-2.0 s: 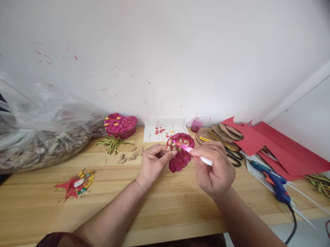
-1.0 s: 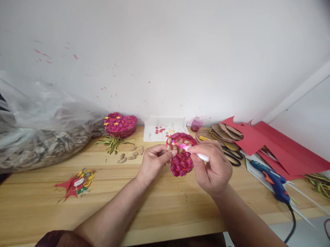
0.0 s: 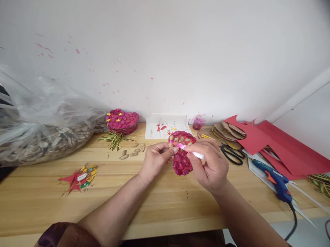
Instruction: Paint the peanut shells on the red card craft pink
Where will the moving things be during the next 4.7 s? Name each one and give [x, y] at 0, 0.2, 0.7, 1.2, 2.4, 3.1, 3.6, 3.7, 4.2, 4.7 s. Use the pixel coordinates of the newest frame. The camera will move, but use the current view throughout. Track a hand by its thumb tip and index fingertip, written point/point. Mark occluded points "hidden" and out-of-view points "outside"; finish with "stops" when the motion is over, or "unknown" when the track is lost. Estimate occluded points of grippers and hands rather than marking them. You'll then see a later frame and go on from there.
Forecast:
white and pink paintbrush: [188, 150] [188, 149] [189, 147] [189, 147] [188, 148] [188, 148] [190, 145] stops
right hand: [189, 152]/[186, 150] [190, 151]/[186, 150] [193, 148]/[189, 147] [192, 149]/[188, 147] [189, 150]/[187, 148] [190, 150]/[187, 149] [194, 147]/[191, 144] stops

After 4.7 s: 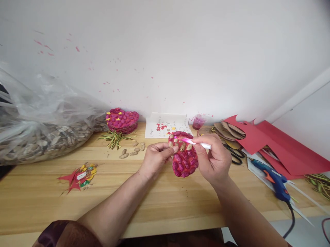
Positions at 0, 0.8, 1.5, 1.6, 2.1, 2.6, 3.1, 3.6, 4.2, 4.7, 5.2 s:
peanut shell craft, partly painted pink: [184, 154] [184, 153] [184, 153] [184, 153] [184, 153] [182, 152] [180, 150] [178, 148] stops
white and pink paintbrush: [192, 142] [193, 143] [193, 144] [192, 144] [194, 143] [192, 145] [193, 146] [192, 148] [192, 150] [196, 146] [197, 147]
right hand: [196, 145]/[192, 143] [197, 146]/[194, 143] [197, 146]/[194, 143] [196, 146]/[193, 143] [196, 146]/[193, 143] [196, 147]/[193, 144] [195, 149]/[192, 147] [195, 153]/[192, 151] [195, 153]/[191, 151] [198, 150]/[196, 148] [199, 151]/[196, 149]

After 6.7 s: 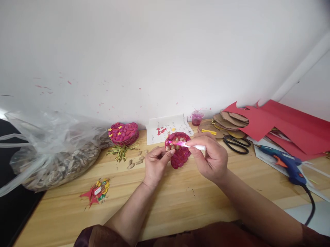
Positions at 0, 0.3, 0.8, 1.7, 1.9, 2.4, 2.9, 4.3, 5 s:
right hand: [191, 148]/[188, 146] [189, 148]/[186, 147] [190, 143]/[186, 141] [193, 141]/[189, 139] [193, 141]/[189, 139] [194, 145]/[190, 142] [193, 146]/[190, 143] [187, 146]/[183, 144] [189, 147]/[185, 146]

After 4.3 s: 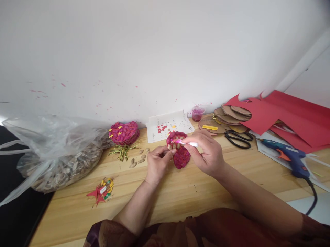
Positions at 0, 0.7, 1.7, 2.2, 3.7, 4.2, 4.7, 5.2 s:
white and pink paintbrush: [185, 143] [187, 144] [185, 146] [184, 148] [186, 142] [186, 139] [187, 138] [189, 135]
left hand: [177, 150]/[174, 150] [174, 149]/[173, 150] [175, 149]/[174, 149] [174, 149]/[171, 159] [174, 148]/[172, 152] [176, 148]/[172, 154] stops
right hand: [188, 145]/[183, 144] [190, 146]/[185, 146] [189, 148]/[184, 148] [186, 151]/[183, 151] [190, 144]/[186, 144] [192, 138]/[189, 138] [194, 135]/[190, 135] [195, 133]/[191, 134]

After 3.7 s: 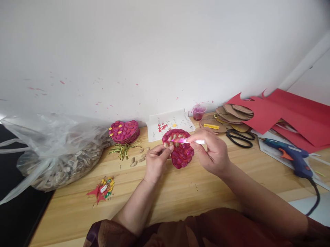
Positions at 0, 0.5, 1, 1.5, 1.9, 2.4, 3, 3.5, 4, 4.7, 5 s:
white and pink paintbrush: [187, 141] [187, 138] [188, 137] [190, 134] [210, 103] [199, 106] [201, 104] [200, 117] [189, 134] [190, 132] [188, 136]
right hand: [191, 143]/[187, 143] [193, 137]/[190, 137] [195, 134]/[191, 134] [196, 132]/[192, 133] [209, 100]/[207, 102] [197, 104]/[198, 108] [199, 102]/[200, 104] [203, 110]/[200, 114] [192, 129]/[192, 132] [194, 128]/[193, 131] [192, 131]/[191, 134]

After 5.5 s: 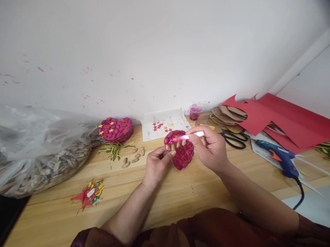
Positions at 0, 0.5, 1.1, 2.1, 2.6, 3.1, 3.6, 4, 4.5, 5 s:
white and pink paintbrush: [187, 137] [189, 132] [188, 134] [188, 135] [188, 135] [185, 138] [183, 142] [183, 141] [185, 138] [182, 142]
right hand: [192, 134]/[188, 135] [193, 129]/[191, 132] [193, 131]/[190, 133] [191, 133]/[189, 135] [192, 132]/[189, 134] [189, 136]/[186, 137] [185, 141]/[182, 141] [186, 140]/[182, 140] [187, 138]/[184, 139] [183, 143]/[180, 143]

